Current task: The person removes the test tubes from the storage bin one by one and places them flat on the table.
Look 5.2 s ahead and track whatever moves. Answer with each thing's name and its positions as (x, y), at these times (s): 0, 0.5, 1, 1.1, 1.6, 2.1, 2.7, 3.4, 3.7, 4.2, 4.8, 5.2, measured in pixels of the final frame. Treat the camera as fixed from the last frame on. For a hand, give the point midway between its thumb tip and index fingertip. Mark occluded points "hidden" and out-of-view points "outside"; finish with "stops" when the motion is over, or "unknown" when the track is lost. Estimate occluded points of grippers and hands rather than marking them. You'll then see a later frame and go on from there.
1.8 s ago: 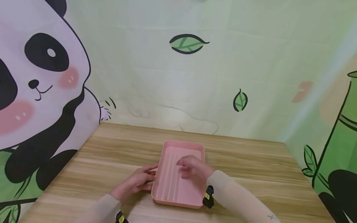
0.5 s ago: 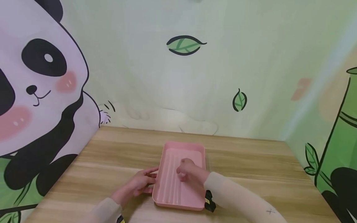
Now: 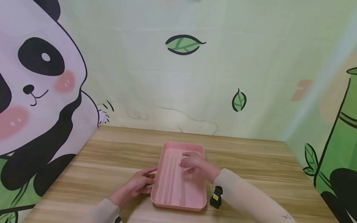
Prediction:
clear glass test tube: (180, 175) (188, 169) (198, 167) (200, 166) (212, 168) (217, 171) (217, 176) (216, 179) stops
right hand: (180, 155) (186, 150) (194, 149) (197, 148) (208, 149) (212, 154) (212, 158) (212, 162) stops

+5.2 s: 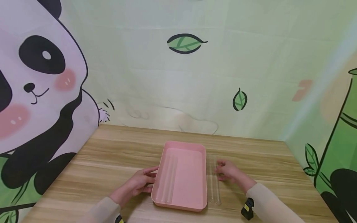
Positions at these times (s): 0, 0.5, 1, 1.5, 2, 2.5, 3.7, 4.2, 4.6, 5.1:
right hand: (211, 162) (212, 162) (212, 160) (216, 156) (212, 146) (198, 144) (178, 153) (175, 157) (173, 160) (173, 160)

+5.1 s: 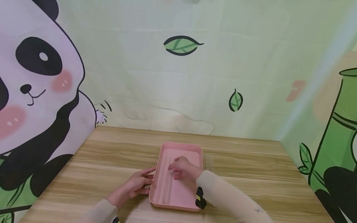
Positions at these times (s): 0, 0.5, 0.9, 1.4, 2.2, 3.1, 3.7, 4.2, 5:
clear glass test tube: (170, 180) (170, 180) (170, 179) (170, 178) (169, 169) (181, 160) (197, 162) (210, 166) (220, 175)
right hand: (171, 161) (171, 162) (171, 162) (171, 159) (168, 150) (180, 143) (193, 143) (205, 146) (215, 156)

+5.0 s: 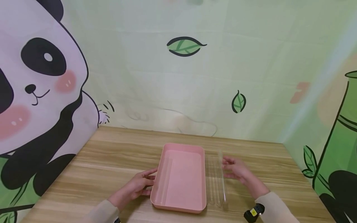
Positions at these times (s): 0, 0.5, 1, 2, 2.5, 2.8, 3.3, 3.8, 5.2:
right hand: (217, 158) (217, 161) (216, 163) (215, 162) (217, 160) (218, 158) (210, 151) (196, 150) (173, 158)

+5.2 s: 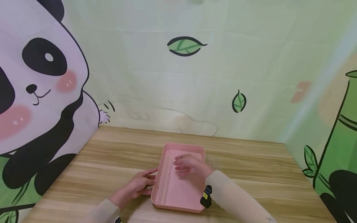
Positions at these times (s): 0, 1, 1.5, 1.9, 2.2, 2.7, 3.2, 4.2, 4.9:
clear glass test tube: (167, 181) (167, 181) (167, 181) (167, 180) (167, 180) (168, 177) (173, 170) (197, 164) (215, 168)
right hand: (173, 158) (169, 162) (168, 163) (168, 163) (169, 163) (171, 157) (172, 152) (193, 146) (210, 148)

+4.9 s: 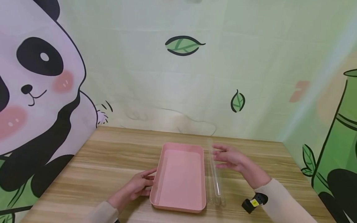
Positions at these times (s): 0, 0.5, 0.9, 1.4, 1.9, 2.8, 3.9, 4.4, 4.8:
clear glass test tube: (214, 168) (225, 173) (226, 177) (226, 179) stops
right hand: (209, 148) (218, 153) (220, 158) (220, 160) (219, 161) (218, 162) (223, 156) (219, 149) (206, 145)

